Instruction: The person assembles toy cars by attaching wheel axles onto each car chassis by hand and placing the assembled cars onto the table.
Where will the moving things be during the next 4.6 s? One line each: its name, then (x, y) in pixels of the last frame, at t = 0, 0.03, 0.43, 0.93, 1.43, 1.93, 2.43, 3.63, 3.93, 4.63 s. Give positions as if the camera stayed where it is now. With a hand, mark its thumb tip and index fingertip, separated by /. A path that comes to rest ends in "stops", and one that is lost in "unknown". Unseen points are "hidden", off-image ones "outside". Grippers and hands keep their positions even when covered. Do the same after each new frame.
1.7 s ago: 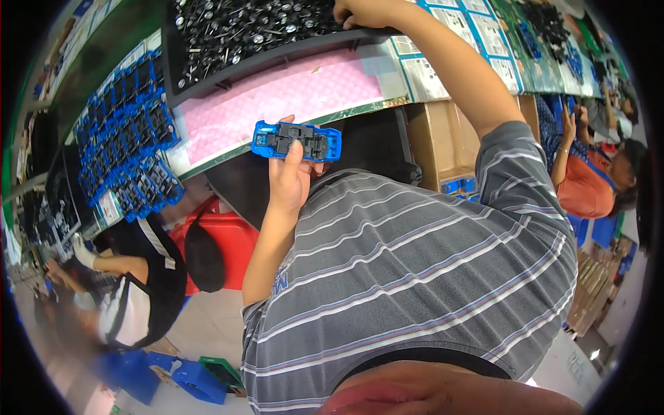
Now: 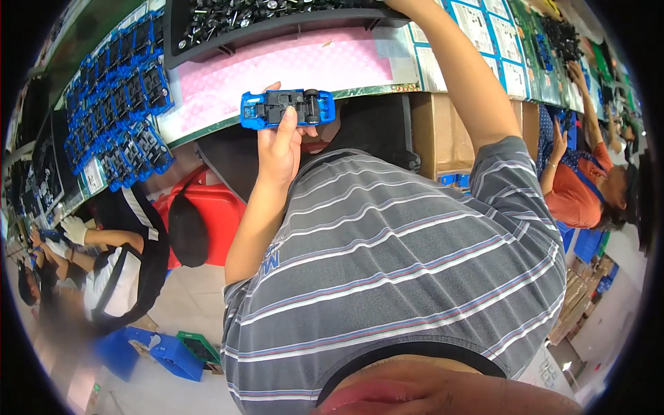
blue toy car: (287, 109) (289, 109) (291, 104) (286, 103) (210, 156) (103, 185) (113, 165) (107, 165) stops
blue toy car: hidden hidden hidden hidden hidden hidden hidden (520, 59) (352, 92) (281, 111)
axle with black wheels: (311, 107) (311, 108) (314, 103) (268, 133) (227, 164) (114, 190) hidden hidden hidden hidden
axle with black wheels: hidden hidden hidden (263, 107) (180, 156) (92, 183) hidden hidden hidden hidden
left hand: (287, 107)/(281, 83) (287, 107)/(281, 84) (294, 104)/(286, 79) (303, 122)/(301, 106) (200, 166)/(192, 151) (96, 188)/(98, 186) (108, 166)/(110, 167) (221, 103)/(224, 99) (338, 107)/(331, 67) (287, 109)/(281, 88)
right hand: outside outside outside (271, 129)/(263, 90) (303, 71)/(305, 56) (326, 58)/(326, 50) (326, 54)/(327, 46) (517, 59)/(531, 64) (396, 99)/(411, 58) outside

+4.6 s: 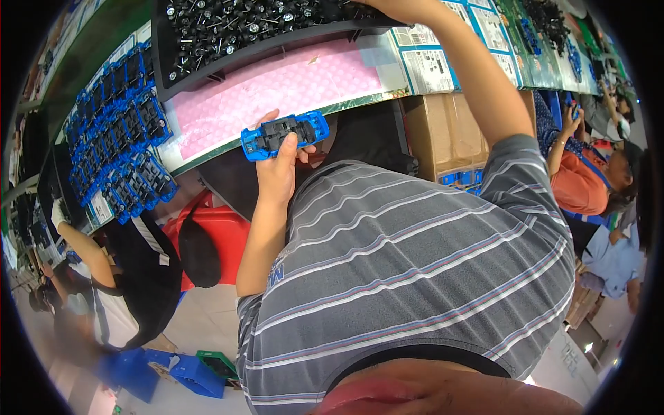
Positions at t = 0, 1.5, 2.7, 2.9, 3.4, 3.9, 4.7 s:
blue toy car: (285, 135) (272, 127) (144, 222) (80, 284) (96, 224) (135, 184) (135, 184)
axle with black wheels: hidden (290, 121) (177, 204) (120, 235) hidden hidden hidden
axle with black wheels: hidden (309, 64) (137, 210) (94, 237) hidden hidden hidden
left hand: (291, 134)/(283, 113) (279, 132)/(272, 111) (152, 216)/(145, 211) (101, 242)/(102, 237) (105, 211)/(108, 211) (104, 203)/(97, 207) (300, 116)/(296, 104)
right hand: (351, 4)/outside (326, 75)/(318, 63) (320, 70)/(318, 59) (322, 70)/(320, 61) (322, 73)/(320, 62) (342, 93)/(337, 79) (504, 48)/(510, 48)

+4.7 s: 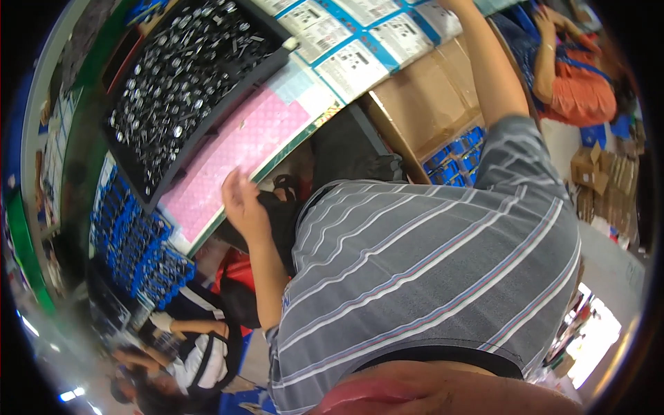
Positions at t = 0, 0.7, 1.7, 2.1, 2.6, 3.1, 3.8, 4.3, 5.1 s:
blue toy car: hidden (225, 213) (223, 218) (222, 231) (230, 230) (229, 235) (234, 233) (223, 235) (220, 226)
axle with black wheels: hidden hidden (250, 192) (255, 196) (262, 197) (263, 203) (266, 200) (258, 199) (254, 189)
left hand: (246, 179)/(240, 168) (247, 193)/(240, 171) (247, 195)/(232, 176) (245, 208)/(234, 186) (254, 208)/(240, 185) (253, 213)/(243, 189) (258, 209)/(248, 189) (249, 209)/(239, 189) (245, 199)/(243, 186)
right hand: outside (240, 54)/(244, 44) (267, 199)/(240, 181) (272, 191)/(257, 179) (278, 189)/(267, 184) (279, 194)/(268, 189) (279, 195)/(266, 193) (246, 131)/(249, 122) (225, 47)/(225, 35)

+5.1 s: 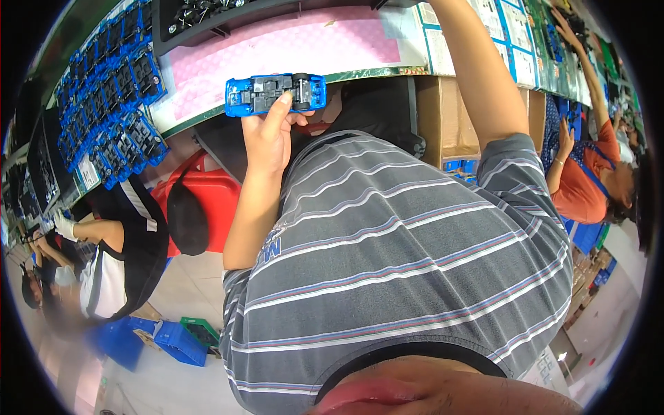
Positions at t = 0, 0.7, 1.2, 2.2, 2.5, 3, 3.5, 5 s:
blue toy car: (275, 94) (257, 106) (191, 117) (159, 136) stops
axle with black wheels: (301, 91) (253, 101) (225, 108) (181, 139) (176, 137) hidden hidden hidden
axle with black wheels: hidden (248, 100) (182, 103) (159, 117) (156, 115) hidden hidden hidden
left hand: (285, 96)/(288, 82) (286, 106)/(269, 87) (206, 102)/(208, 100) (195, 143)/(180, 144) (188, 144)/(177, 149) (182, 159)/(189, 154) (236, 116)/(239, 114) (279, 81)/(262, 58)
right hand: outside (275, 129)/(251, 74) (249, 125)/(229, 88) (220, 142)/(210, 125) (280, 133)/(271, 118) (343, 102)/(339, 90) (530, 39)/(544, 35) (308, 97)/(302, 58)

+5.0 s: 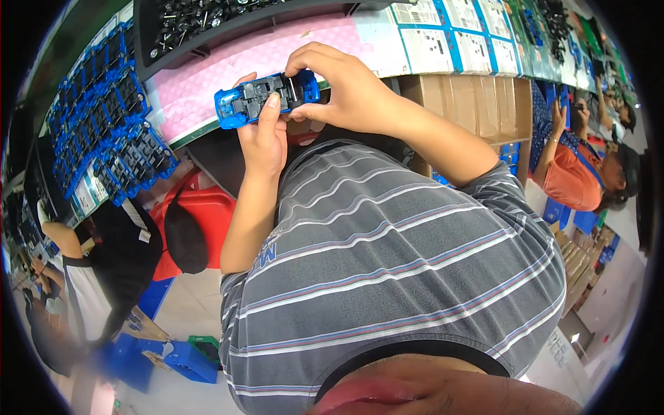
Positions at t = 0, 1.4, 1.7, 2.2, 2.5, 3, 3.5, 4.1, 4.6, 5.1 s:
blue toy car: (267, 99) (272, 100) (273, 108) (266, 113) (269, 120) (269, 125) (272, 129) (269, 127) (272, 132) (266, 122)
axle with black wheels: (294, 90) hidden hidden (295, 111) (298, 119) (298, 121) (302, 126) (298, 123) (301, 127) (292, 115)
axle with black wheels: hidden (263, 98) (254, 115) (234, 121) (238, 127) (235, 134) (241, 137) (237, 134) (241, 138) (234, 133)
left hand: (274, 97)/(256, 74) (290, 96)/(287, 79) (290, 109)/(287, 92) (273, 116)/(260, 84) (281, 122)/(270, 92) (279, 125)/(276, 103) (283, 127)/(277, 104) (279, 125)/(276, 103) (285, 130)/(276, 107) (280, 127)/(270, 101)
right hand: (303, 111)/(295, 74) (264, 86)/(263, 70) (251, 105)/(251, 87) (311, 107)/(301, 92) (311, 116)/(300, 106) (315, 113)/(303, 105) (315, 116)/(305, 111) (317, 112)/(302, 104) (315, 124)/(306, 115) (310, 135)/(293, 98)

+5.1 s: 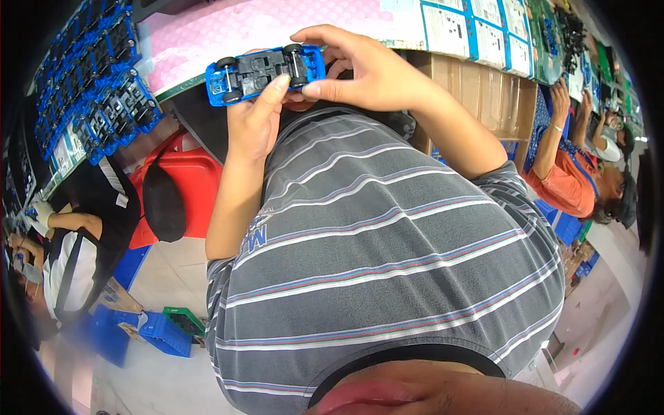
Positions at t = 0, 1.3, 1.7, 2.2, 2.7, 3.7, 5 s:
blue toy car: (265, 74) (47, 191) (70, 149) (81, 123) stops
axle with black wheels: (296, 66) (81, 176) hidden hidden hidden hidden hidden
axle with black wheels: (228, 80) (54, 173) hidden hidden hidden hidden hidden
left hand: (281, 77)/(273, 50) (60, 181)/(64, 174) (75, 139)/(81, 138) (70, 150)/(63, 150) (144, 92)/(136, 82) (319, 58)/(320, 36) (290, 44)/(301, 26)
right hand: (314, 89)/(300, 49) outside outside (370, 7)/(372, 2) (539, 49)/(554, 46) outside outside

